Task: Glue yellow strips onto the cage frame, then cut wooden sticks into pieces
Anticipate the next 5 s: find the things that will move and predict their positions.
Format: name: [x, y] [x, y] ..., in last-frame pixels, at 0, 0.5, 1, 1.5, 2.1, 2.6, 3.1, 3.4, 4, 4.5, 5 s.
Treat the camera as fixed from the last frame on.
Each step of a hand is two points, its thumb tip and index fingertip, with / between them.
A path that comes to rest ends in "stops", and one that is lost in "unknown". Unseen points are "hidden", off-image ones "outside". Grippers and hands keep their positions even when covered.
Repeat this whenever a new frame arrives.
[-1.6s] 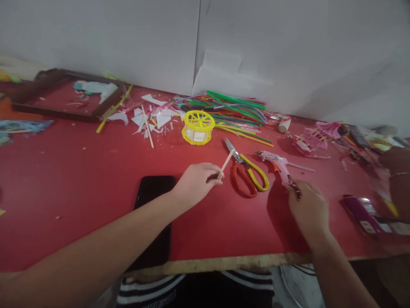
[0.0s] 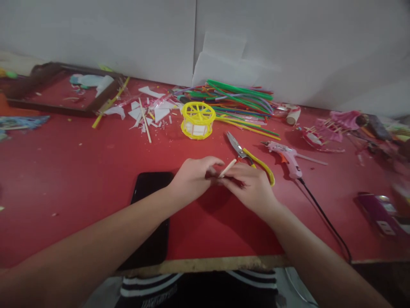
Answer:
scissors with red and yellow handles: [243, 154] [243, 154] [243, 154] [243, 154] [243, 154] [243, 154] [243, 154] [243, 154] [244, 156] [268, 169] [279, 187]
long wooden stick: [227, 169] [240, 158] [231, 165] [229, 162] [232, 163] [233, 162] [227, 159] [228, 158] [235, 165] [235, 158] [235, 157]
left hand: [218, 181]/[223, 169] [219, 176]/[222, 160] [224, 182]/[219, 170] [223, 181]/[218, 174] [215, 178]/[218, 182] [216, 178]/[217, 180] [221, 179]/[219, 178] [220, 179]/[220, 179] [221, 178]/[224, 181] stops
right hand: [221, 179]/[216, 179] [228, 173]/[225, 173] [223, 177]/[220, 179] [225, 176]/[221, 177] [223, 176]/[227, 179] [223, 176]/[228, 179] [250, 173]/[254, 165] [251, 169]/[257, 167] [254, 181]/[258, 179] [288, 186]/[292, 177] [287, 201]/[299, 190]

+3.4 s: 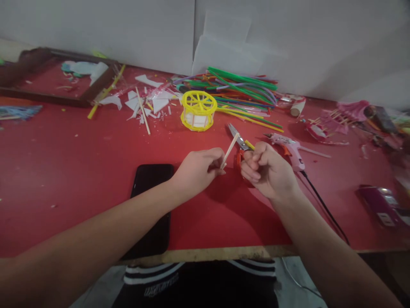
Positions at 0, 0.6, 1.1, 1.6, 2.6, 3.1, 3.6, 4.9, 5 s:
scissors with red and yellow handles: [243, 145] [245, 148] [270, 161] [281, 179] [272, 177] [270, 177] [270, 181] hidden hidden
long wooden stick: [229, 150] [236, 158] [237, 150] [236, 149] [236, 150] [235, 147] [236, 146] hidden hidden
short wooden stick piece: hidden hidden hidden hidden hidden hidden [222, 169] [222, 159] [217, 161]
left hand: [220, 171]/[221, 171] [222, 171]/[225, 174] [223, 170]/[226, 172] [223, 170]/[226, 173] [223, 170]/[225, 175] [222, 169]/[224, 174] [228, 173]/[225, 164] [220, 165]/[220, 162] [213, 164]/[215, 163]
right hand: [253, 161]/[259, 159] [255, 174]/[259, 172] [290, 178]/[295, 170] [288, 193]/[301, 183] [281, 190]/[297, 183] [278, 189]/[296, 187] [272, 201]/[293, 198] unknown

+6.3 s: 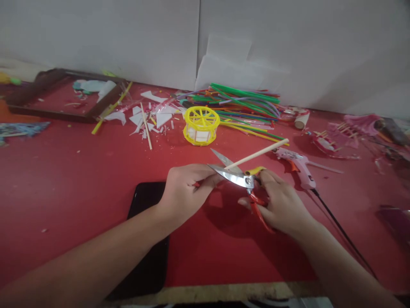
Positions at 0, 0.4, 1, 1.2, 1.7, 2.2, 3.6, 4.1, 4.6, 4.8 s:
scissors with red and yellow handles: [249, 181] [251, 184] [250, 184] [250, 185] [249, 186] [248, 183] [249, 169] [252, 162] stops
long wooden stick: [254, 156] [258, 157] [257, 160] [260, 163] [257, 162] [255, 158] [201, 119] [251, 162] [235, 184] [235, 185]
left hand: [217, 175]/[224, 183] [217, 176]/[228, 183] [213, 178]/[225, 189] [212, 182]/[226, 191] [210, 184]/[222, 198] [214, 179]/[223, 192] [197, 150]/[200, 164] [223, 176]/[225, 180] [222, 189]/[224, 190] [221, 191]/[224, 190]
right hand: [242, 196]/[253, 187] [256, 195]/[259, 193] [248, 196]/[256, 192] [248, 198]/[258, 193] [250, 197]/[261, 197] [248, 197]/[257, 193] [241, 187]/[253, 173] [256, 176]/[264, 173] [244, 191]/[235, 184] [243, 191]/[233, 188]

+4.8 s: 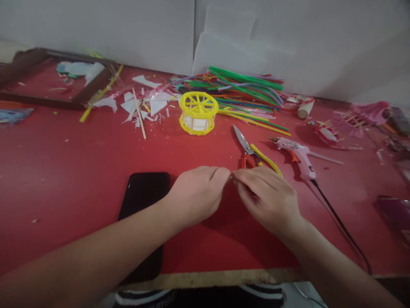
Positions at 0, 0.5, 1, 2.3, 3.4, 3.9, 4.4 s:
long wooden stick: [232, 176] [233, 179] [237, 189] [234, 173] [235, 172] [233, 174] [229, 167]
short wooden stick piece: hidden hidden hidden hidden hidden [230, 171] [221, 157]
left hand: [218, 182]/[221, 181] [215, 185]/[221, 187] [219, 188]/[223, 194] [222, 178]/[228, 177] [230, 183]/[225, 182] [229, 178]/[230, 179] [228, 173]/[227, 174]
right hand: [241, 182]/[230, 179] [242, 183]/[231, 183] [244, 191]/[235, 192] [227, 179]/[226, 181] [231, 180]/[228, 182] [227, 179]/[228, 183] [229, 178]/[231, 179]

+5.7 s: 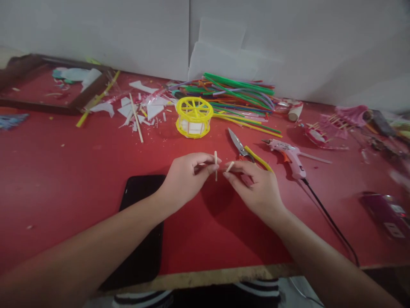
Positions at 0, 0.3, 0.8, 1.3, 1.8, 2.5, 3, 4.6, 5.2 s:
scissors with red and yellow handles: [244, 151] [244, 151] [244, 151] [244, 151] [243, 153] [275, 162] [274, 184] [270, 194] [274, 197]
long wooden stick: [229, 167] [225, 173] [225, 170] [224, 171] [224, 169] [225, 168] [227, 172] [225, 181] [226, 186]
short wooden stick piece: [216, 165] [222, 165] [223, 172] [222, 172] [220, 172] [222, 173] [223, 176] [220, 192] [220, 201]
left hand: [217, 167]/[218, 167] [220, 171]/[223, 171] [222, 178]/[224, 175] [225, 179]/[222, 179] [223, 178]/[219, 178] [222, 178]/[224, 180] [221, 179]/[225, 180] [230, 193]/[226, 195] [232, 201]/[230, 200]
right hand: [229, 174]/[225, 169] [222, 177]/[221, 178] [222, 178]/[221, 180] [230, 177]/[229, 178] [260, 165]/[256, 162] [281, 178]/[283, 165] [280, 198]/[289, 189] [274, 209]/[284, 207] [280, 215]/[286, 210]

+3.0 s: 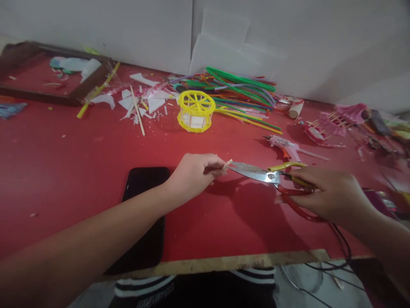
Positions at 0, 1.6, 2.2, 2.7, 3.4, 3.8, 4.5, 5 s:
scissors with red and yellow handles: [274, 177] [269, 187] [273, 190] [297, 139] [248, 152] [245, 159] [244, 160] [242, 161]
long wooden stick: [227, 165] [226, 174] [227, 178] [271, 90] [214, 129] [214, 132] stops
short wooden stick piece: [224, 169] [221, 183] [221, 191] [218, 152] [209, 156] stops
left hand: [222, 172]/[226, 173] [230, 185]/[226, 188] [233, 192]/[230, 191] [217, 157]/[219, 156] [199, 142]/[206, 133] [209, 143]/[207, 140] [212, 146]/[212, 146] [207, 142]/[208, 145]
right hand: [278, 191]/[287, 184] [273, 202]/[282, 201] [278, 208]/[284, 204] [287, 154]/[286, 166] [244, 168]/[253, 166] [241, 174]/[254, 172] [240, 177]/[252, 171] [241, 174]/[254, 176]

